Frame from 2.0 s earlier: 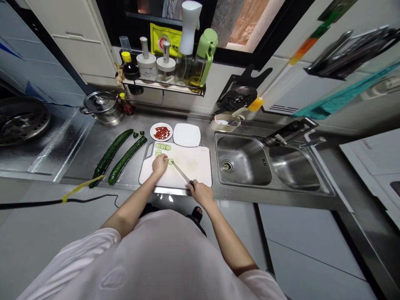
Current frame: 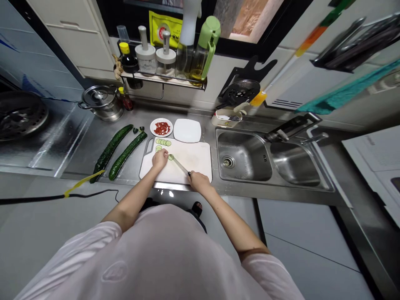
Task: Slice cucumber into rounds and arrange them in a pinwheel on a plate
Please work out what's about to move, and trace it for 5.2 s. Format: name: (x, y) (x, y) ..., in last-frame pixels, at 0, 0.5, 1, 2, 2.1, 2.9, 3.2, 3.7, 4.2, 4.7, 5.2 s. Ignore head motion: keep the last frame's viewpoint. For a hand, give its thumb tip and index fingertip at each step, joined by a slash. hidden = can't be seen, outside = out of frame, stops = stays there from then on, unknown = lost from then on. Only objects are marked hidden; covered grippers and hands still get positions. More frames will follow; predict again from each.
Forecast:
kitchen knife with black handle: (183, 169) (183, 169) (184, 168) (184, 169) (184, 169) (186, 170) (187, 172) (188, 174) (194, 166) stops
right hand: (188, 176)/(191, 177) (189, 176)/(191, 176) (189, 176)/(192, 176) (190, 176)/(192, 177) (189, 176)/(192, 176) (192, 179)/(195, 179) (193, 181)/(196, 181) (193, 183)/(197, 183) (196, 176)/(198, 179) stops

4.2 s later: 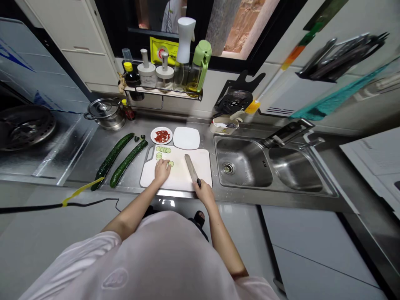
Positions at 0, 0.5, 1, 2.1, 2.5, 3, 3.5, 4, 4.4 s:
round cucumber slice: (171, 163) (171, 163) (171, 164) (159, 159) (159, 159) hidden hidden hidden hidden
left hand: (169, 165)/(169, 161) (169, 164)/(169, 162) (169, 164)/(170, 163) (156, 160)/(156, 159) (156, 160)/(156, 159) (164, 155)/(164, 151) (168, 152)/(168, 150) stops

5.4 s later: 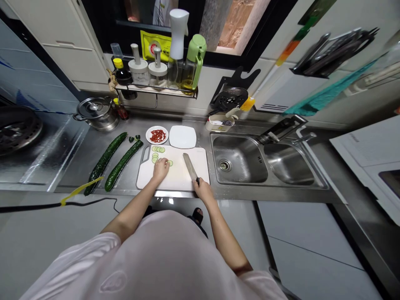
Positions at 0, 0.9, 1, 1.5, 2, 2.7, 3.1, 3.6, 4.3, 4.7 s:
kitchen knife with black handle: (191, 169) (185, 171) (182, 174) (180, 175) (178, 175) (178, 175) (178, 174) (179, 174) stops
right hand: (194, 180)/(197, 183) (189, 183)/(193, 184) (187, 185)/(191, 185) (185, 186)/(189, 186) (184, 187)/(187, 188) (184, 187)/(186, 188) (184, 184)/(185, 185) (184, 185)/(186, 186) (185, 186)/(187, 187) (186, 189)/(188, 190)

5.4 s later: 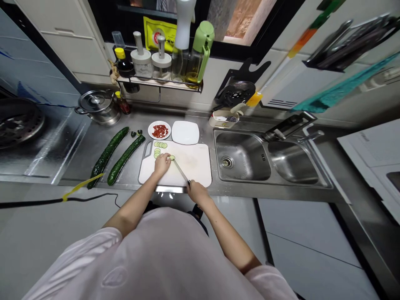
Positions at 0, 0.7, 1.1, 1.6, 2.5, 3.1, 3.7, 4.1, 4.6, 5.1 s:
kitchen knife with black handle: (182, 172) (181, 171) (182, 171) (184, 175) (191, 168) (189, 165) stops
round cucumber slice: (172, 157) (172, 157) (173, 158) (172, 157) (173, 158) (171, 161) (159, 157) (157, 157) hidden hidden
left hand: (169, 159)/(171, 157) (169, 159)/(170, 157) (169, 159)/(171, 157) (169, 159)/(171, 156) (171, 157)/(170, 158) (170, 161)/(169, 159) (157, 158)/(156, 155) (154, 159)/(155, 156) (157, 154)/(157, 151) (163, 147)/(164, 145)
right hand: (188, 185)/(190, 187) (186, 181)/(188, 183) (186, 182)/(188, 184) (190, 188)/(192, 189) (193, 181)/(195, 185) (191, 176)/(193, 180) stops

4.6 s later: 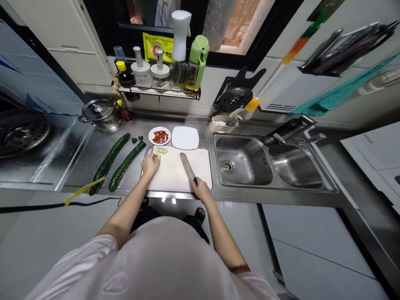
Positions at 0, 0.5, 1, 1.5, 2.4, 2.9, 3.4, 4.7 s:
kitchen knife with black handle: (189, 169) (188, 169) (188, 169) (187, 169) (186, 169) (185, 176) stops
round cucumber slice: (165, 151) (164, 151) (165, 151) (173, 164) stops
left hand: (157, 160)/(157, 157) (163, 153)/(164, 151) (163, 152)/(165, 151) (170, 164)/(171, 161) stops
right hand: (191, 180)/(194, 183) (191, 180)/(193, 183) (191, 180)/(194, 183) (191, 180)/(193, 183) (190, 180)/(193, 182) (189, 188)/(193, 189) stops

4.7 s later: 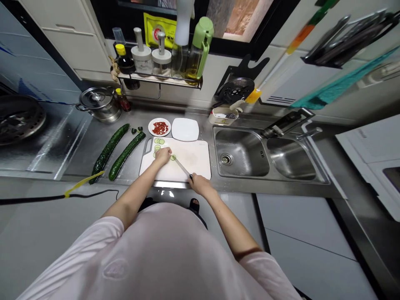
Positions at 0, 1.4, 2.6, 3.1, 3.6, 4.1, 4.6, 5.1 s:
kitchen knife with black handle: (184, 169) (185, 170) (184, 169) (185, 172) (184, 169) (187, 173) (196, 166) (195, 164)
right hand: (189, 179)/(192, 180) (191, 182)/(195, 183) (189, 179)/(192, 180) (192, 184)/(195, 185) (189, 180)/(192, 182) (192, 183)/(195, 186) (198, 177)/(201, 180) (196, 174)/(200, 176)

